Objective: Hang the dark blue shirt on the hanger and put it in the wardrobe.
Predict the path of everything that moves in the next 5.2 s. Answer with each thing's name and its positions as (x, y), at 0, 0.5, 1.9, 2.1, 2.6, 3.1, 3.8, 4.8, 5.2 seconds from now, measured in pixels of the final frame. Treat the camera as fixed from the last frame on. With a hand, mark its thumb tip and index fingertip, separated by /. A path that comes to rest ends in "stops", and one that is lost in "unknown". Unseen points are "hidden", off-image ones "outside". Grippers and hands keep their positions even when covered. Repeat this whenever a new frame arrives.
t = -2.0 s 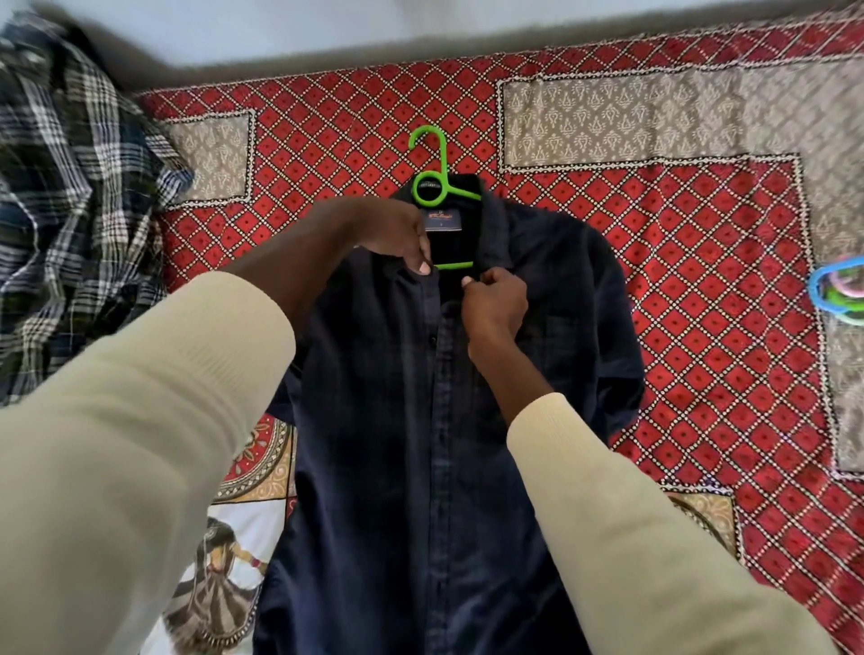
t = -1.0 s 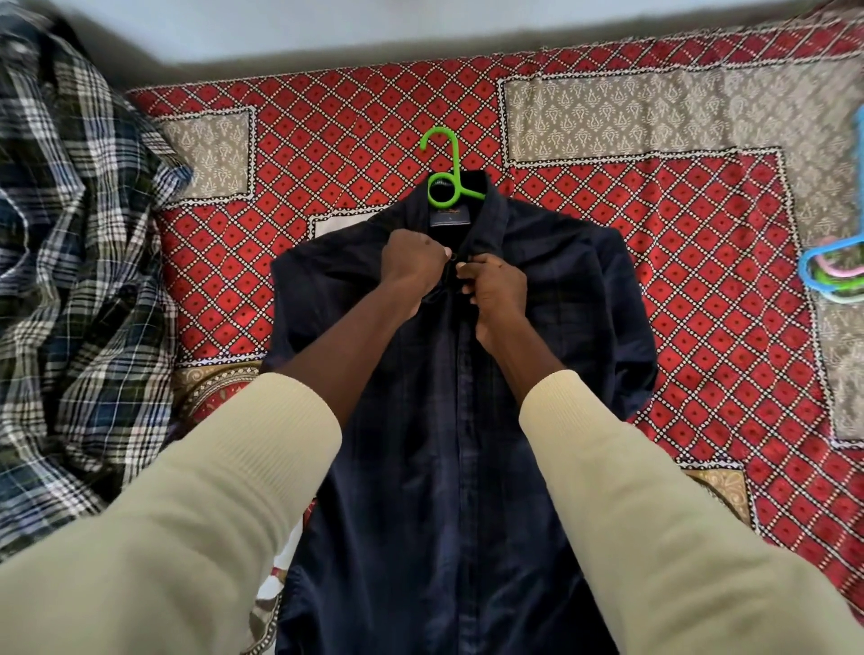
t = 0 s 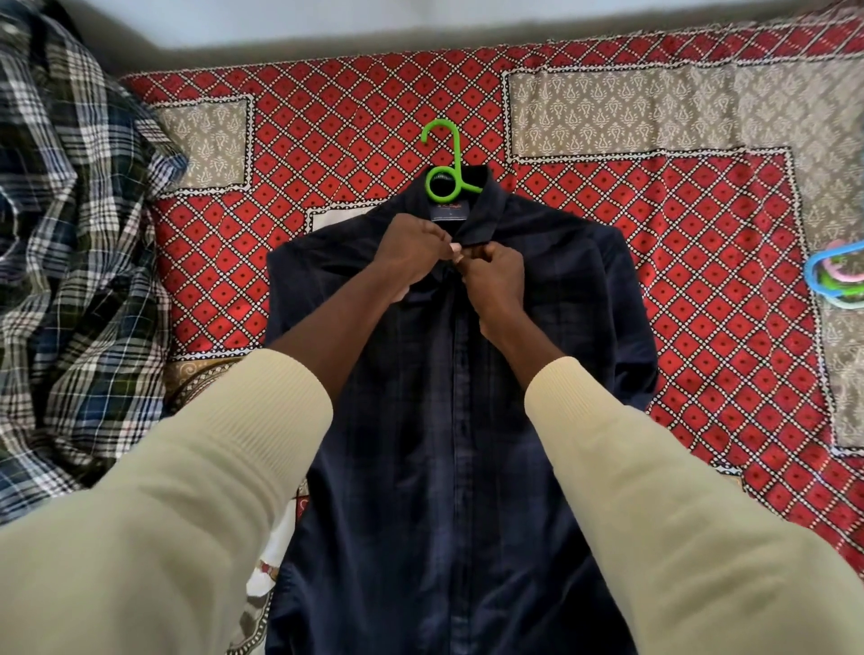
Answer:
left hand: (453, 249)/(451, 249) (450, 242)/(445, 221) (432, 326)/(443, 321) (444, 330)/(449, 329) (438, 325)/(442, 324) (439, 323)/(443, 322) (442, 321)/(447, 328) (430, 326)/(431, 318) (440, 329)/(426, 310)
right hand: (455, 259)/(455, 264) (466, 255)/(465, 258) (477, 337)/(482, 331) (476, 326)/(480, 324) (451, 327)/(448, 325) (454, 327)/(450, 319) (451, 324)/(451, 336) (454, 333)/(447, 336) (458, 325)/(454, 330)

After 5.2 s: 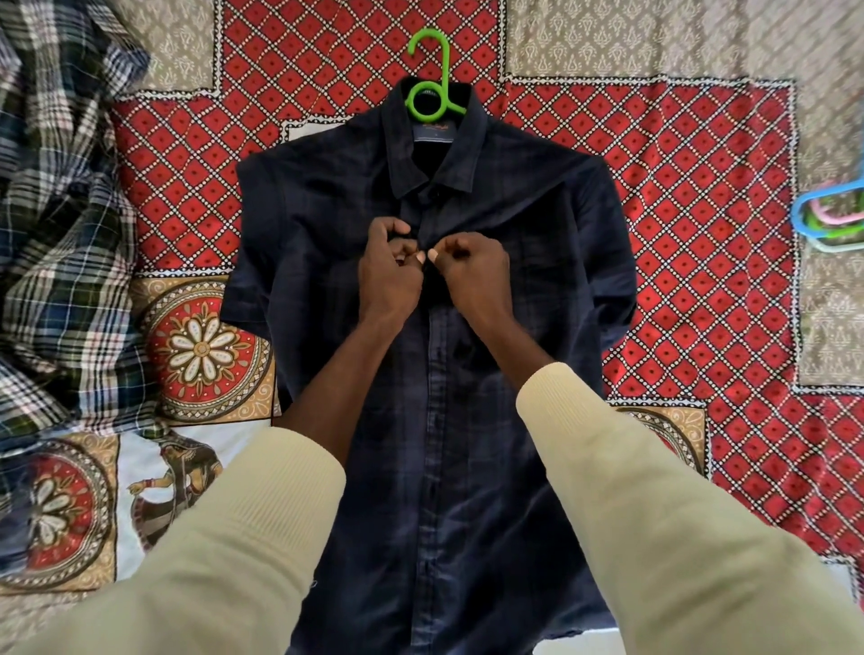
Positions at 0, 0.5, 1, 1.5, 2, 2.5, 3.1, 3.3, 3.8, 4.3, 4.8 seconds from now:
left hand: (421, 256)/(406, 233) (420, 255)/(411, 235) (423, 242)/(426, 250) (419, 240)/(420, 251) (369, 278)/(383, 281) (429, 309)/(433, 307) (429, 311)/(440, 317) (420, 315)/(424, 318) (406, 325)/(414, 325) (415, 316)/(413, 317) (418, 316)/(418, 317)
right hand: (438, 251)/(434, 256) (446, 258)/(442, 262) (443, 244)/(438, 249) (441, 244)/(436, 245) (410, 316)/(441, 298) (461, 316)/(454, 311) (450, 312)/(442, 316) (445, 319)/(435, 311) (425, 324)/(426, 332) (431, 321)/(428, 321) (435, 320)/(432, 328)

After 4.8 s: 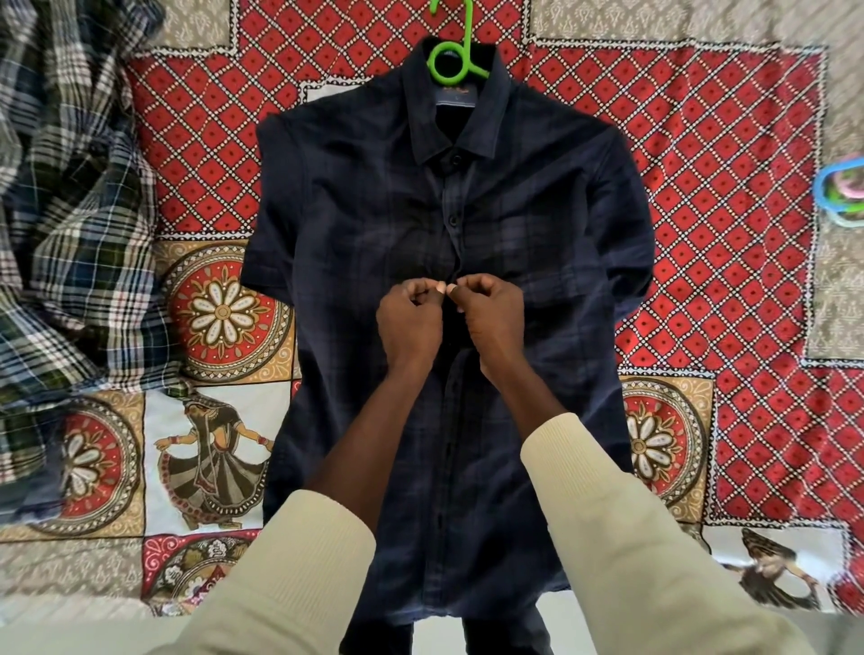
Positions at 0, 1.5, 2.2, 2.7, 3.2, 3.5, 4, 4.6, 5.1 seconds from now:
left hand: (436, 283)/(436, 284) (438, 279)/(443, 290) (439, 271)/(442, 284) (398, 339)/(406, 333) (457, 336)/(453, 332) (449, 343)/(459, 346) (457, 350)/(459, 356) (460, 350)/(461, 357) (456, 349)/(460, 364)
right hand: (453, 287)/(450, 294) (456, 288)/(453, 290) (452, 283)/(453, 284) (468, 349)/(477, 329) (487, 356)/(481, 348) (478, 350)/(474, 338) (465, 360)/(463, 351) (469, 362)/(463, 363) (469, 354)/(463, 368)

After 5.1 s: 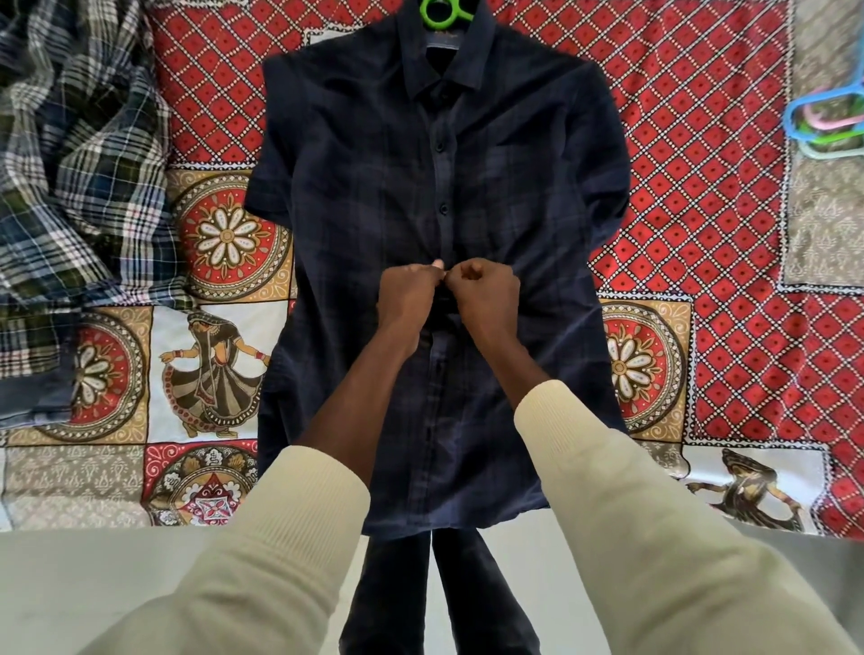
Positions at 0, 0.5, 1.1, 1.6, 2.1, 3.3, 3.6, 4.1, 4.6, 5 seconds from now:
left hand: (442, 266)/(446, 280) (436, 266)/(443, 282) (380, 280)/(394, 276) (415, 356)/(413, 345) (441, 326)/(441, 318) (433, 338)/(435, 341) (418, 343)/(424, 339) (435, 335)/(436, 338) (441, 332)/(443, 341) (435, 335)/(441, 351)
right hand: (455, 271)/(449, 284) (450, 272)/(446, 278) (432, 298)/(455, 308) (509, 380)/(507, 365) (466, 350)/(472, 344) (448, 346)/(442, 342) (443, 345)/(439, 349) (452, 341)/(444, 349) (447, 340)/(442, 355) (462, 341)/(453, 346)

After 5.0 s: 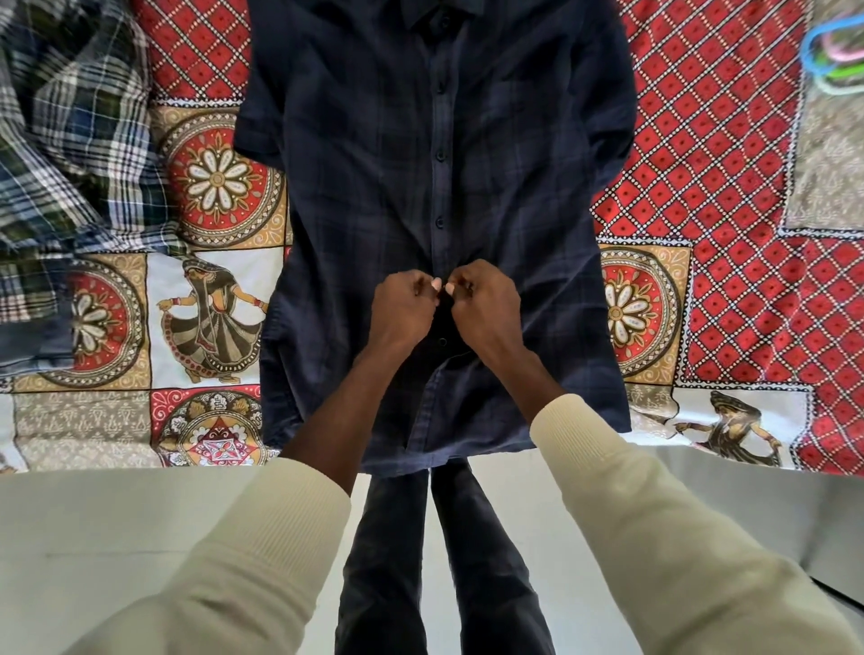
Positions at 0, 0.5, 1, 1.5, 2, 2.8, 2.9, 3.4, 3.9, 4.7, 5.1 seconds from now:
left hand: (433, 280)/(439, 297) (394, 309)/(403, 311) (421, 425)/(417, 381) (428, 345)/(442, 337) (439, 345)/(443, 351) (445, 354)/(451, 358) (444, 353)/(449, 355) (445, 354)/(444, 356) (439, 350)/(422, 333) (441, 411)/(439, 407) (440, 416)/(446, 422)
right hand: (460, 286)/(451, 291) (451, 315)/(481, 329) (481, 417)/(480, 383) (450, 363)/(464, 347) (457, 361)/(455, 358) (465, 358)/(456, 360) (464, 363)/(456, 362) (450, 357)/(449, 365) (454, 357)/(453, 360) (475, 425)/(469, 425) (462, 421)/(457, 414)

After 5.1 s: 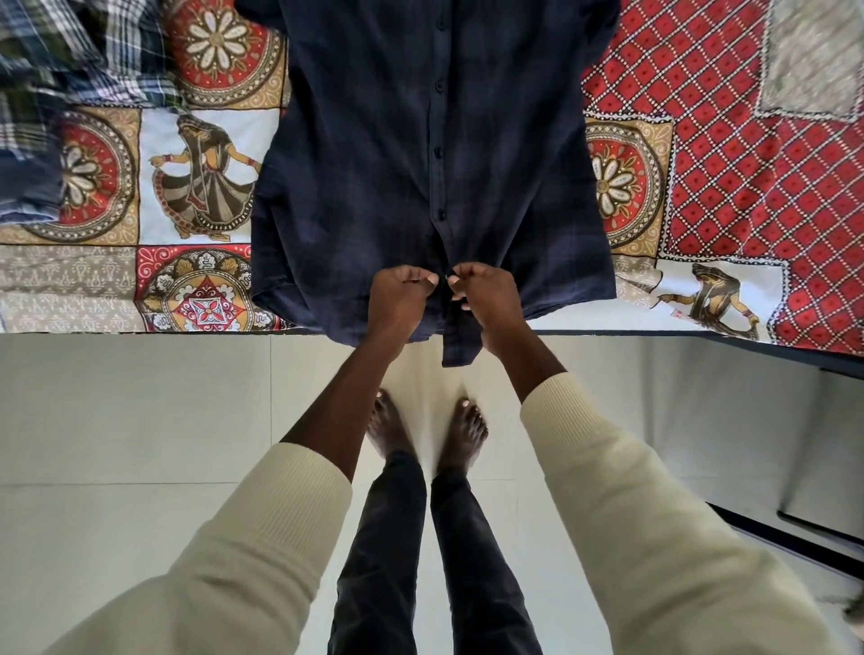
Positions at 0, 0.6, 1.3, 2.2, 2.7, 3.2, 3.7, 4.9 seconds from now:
dark blue shirt: (437, 93) (439, 94) (436, 92) (434, 89) (436, 89) (438, 124) (438, 124) outside
left hand: (431, 278)/(436, 281) (434, 276)/(440, 280) (428, 274)/(432, 281) (423, 282)/(413, 265) (425, 273)/(416, 261) (368, 84)/(376, 71) outside unknown
right hand: (452, 282)/(447, 273) (455, 280)/(448, 284) (446, 279)/(441, 288) (440, 291)/(442, 281) (438, 278)/(443, 282) (515, 66)/(505, 61) outside unknown

